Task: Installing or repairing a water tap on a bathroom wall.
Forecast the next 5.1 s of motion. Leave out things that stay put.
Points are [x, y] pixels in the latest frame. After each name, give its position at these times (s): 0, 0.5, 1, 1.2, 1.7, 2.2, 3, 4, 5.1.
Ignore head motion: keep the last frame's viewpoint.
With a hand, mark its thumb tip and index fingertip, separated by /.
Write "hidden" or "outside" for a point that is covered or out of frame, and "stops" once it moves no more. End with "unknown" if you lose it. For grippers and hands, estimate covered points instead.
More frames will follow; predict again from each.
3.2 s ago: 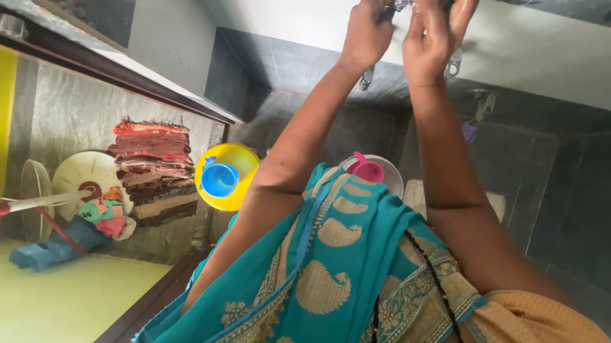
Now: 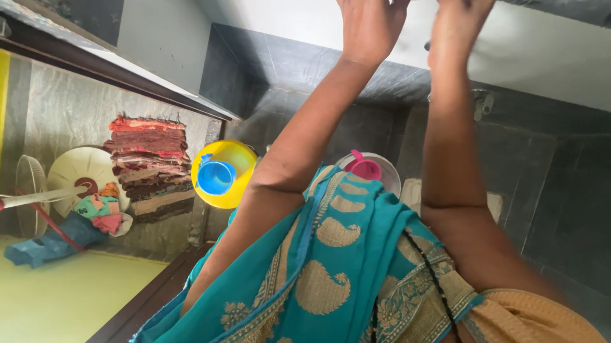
steel wool scrubber: hidden hidden hidden [394, 27] [377, 41] [379, 32] [379, 43] [378, 38] [386, 52]

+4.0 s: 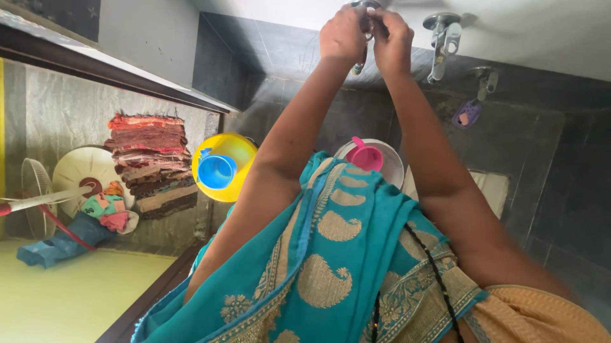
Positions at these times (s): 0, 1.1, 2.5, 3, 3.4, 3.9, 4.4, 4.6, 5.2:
steel wool scrubber: [370, 23] [380, 36] [376, 56] [371, 61] [369, 58] [382, 38] [467, 40] [459, 25] [451, 37]
left hand: [363, 29]/[365, 26] [356, 38]/[357, 32] [364, 60]/[360, 41] [360, 55]/[359, 41] [360, 56]/[358, 40] [362, 60]/[363, 28] [369, 66]/[371, 59] [416, 61]/[428, 38] [418, 60]/[441, 24]
right hand: [375, 24]/[374, 12] [370, 31]/[376, 28] [383, 54]/[386, 52] [375, 44]/[366, 46] [374, 39]/[368, 41] [377, 32]/[379, 31] [458, 38]/[466, 30] [458, 38]/[464, 30] [451, 38]/[454, 30]

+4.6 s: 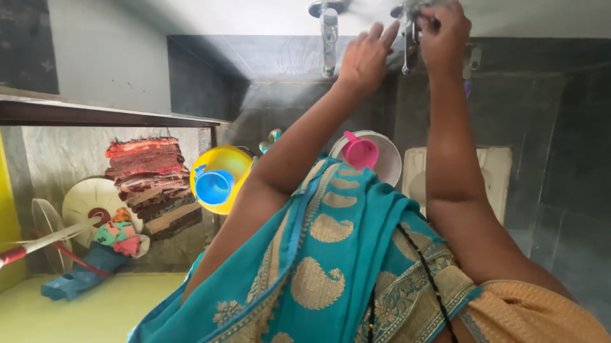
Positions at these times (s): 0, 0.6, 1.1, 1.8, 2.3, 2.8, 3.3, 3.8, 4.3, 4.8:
steel wool scrubber: [418, 10] [413, 23] [409, 25] [406, 36] [408, 35] [401, 36] [398, 39] [402, 40] [406, 49] [409, 51]
left hand: [383, 53]/[390, 28] [386, 51]/[402, 11] [385, 54]/[394, 14] [381, 62]/[392, 21] [385, 61]/[395, 21] [383, 59]/[389, 22] [386, 46]/[394, 37] [390, 54]/[397, 38] [380, 42]/[382, 42] [383, 47]/[385, 43]
right hand: [420, 23]/[425, 14] [412, 25]/[414, 17] [411, 23]/[410, 17] [409, 28]/[408, 22] [412, 30]/[410, 21] [406, 34]/[406, 21] [407, 39]/[405, 25] [411, 44]/[411, 34] [397, 49]/[401, 39] [399, 48]/[405, 43]

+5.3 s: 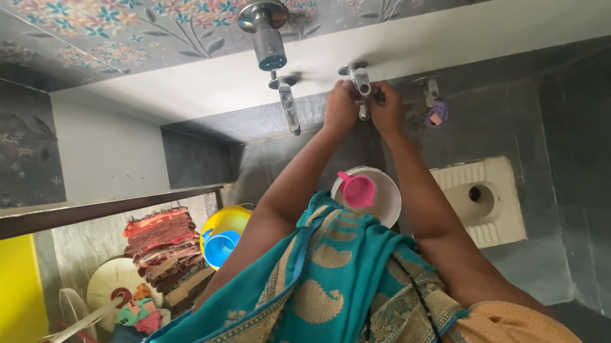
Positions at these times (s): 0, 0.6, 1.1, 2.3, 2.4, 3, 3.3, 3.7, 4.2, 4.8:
steel wool scrubber: [375, 94] [373, 100] [379, 120] [371, 116] [370, 115] [372, 109] [391, 112] [380, 121] [344, 90] [346, 76]
left hand: [356, 98]/[354, 95] [355, 110]/[357, 102] [357, 125]/[354, 117] [365, 121]/[359, 95] [365, 124]/[360, 99] [368, 124]/[359, 94] [370, 131]/[366, 99] [350, 126]/[351, 103] [293, 117]/[297, 95] [295, 107]/[293, 97]
right hand: [366, 94]/[368, 88] [369, 103]/[372, 95] [389, 110]/[384, 106] [381, 97]/[376, 99] [384, 99]/[378, 101] [381, 92]/[378, 96] [398, 97]/[392, 101] [380, 116]/[381, 118] [344, 96]/[347, 94] [348, 75]/[350, 72]

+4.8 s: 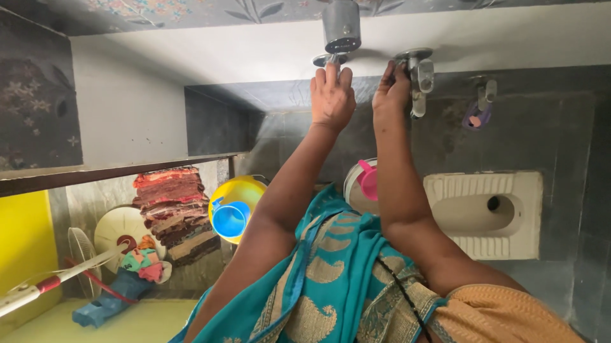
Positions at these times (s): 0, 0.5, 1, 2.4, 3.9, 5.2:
steel wool scrubber: [399, 65] [400, 62] [403, 74] [427, 72] [411, 80] [379, 97]
left hand: [347, 91]/[348, 79] [346, 86]/[348, 78] [358, 93]/[361, 84] [404, 86]/[414, 71] [394, 91]/[391, 81] [336, 153]/[339, 148]
right hand: [401, 64]/[403, 61] [400, 63]/[402, 61] [398, 77]/[401, 74] [440, 82]/[437, 73] [431, 82]/[430, 74] [379, 93]/[376, 93]

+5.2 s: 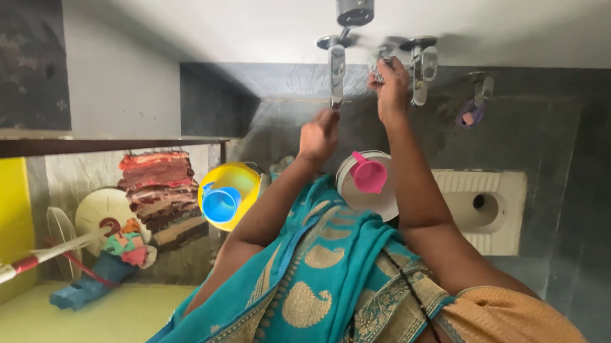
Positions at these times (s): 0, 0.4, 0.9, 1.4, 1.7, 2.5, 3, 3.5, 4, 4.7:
steel wool scrubber: [382, 65] [341, 87] [345, 81] outside outside [375, 3] [378, 18] [371, 30] [372, 36] [378, 11]
left hand: [337, 121]/[340, 116] [330, 95]/[327, 79] [339, 84]/[336, 63] outside outside [355, 17]/outside [351, 36]/[365, 20] [352, 41]/[365, 25] [356, 40]/[366, 24] [352, 28]/outside
right hand: [382, 61]/[379, 61] [342, 86]/[344, 78] [346, 85]/[348, 80] outside outside [394, 16]/outside [397, 31]/[380, 21] [388, 44]/[374, 32] [390, 44]/[378, 31] [397, 16]/outside

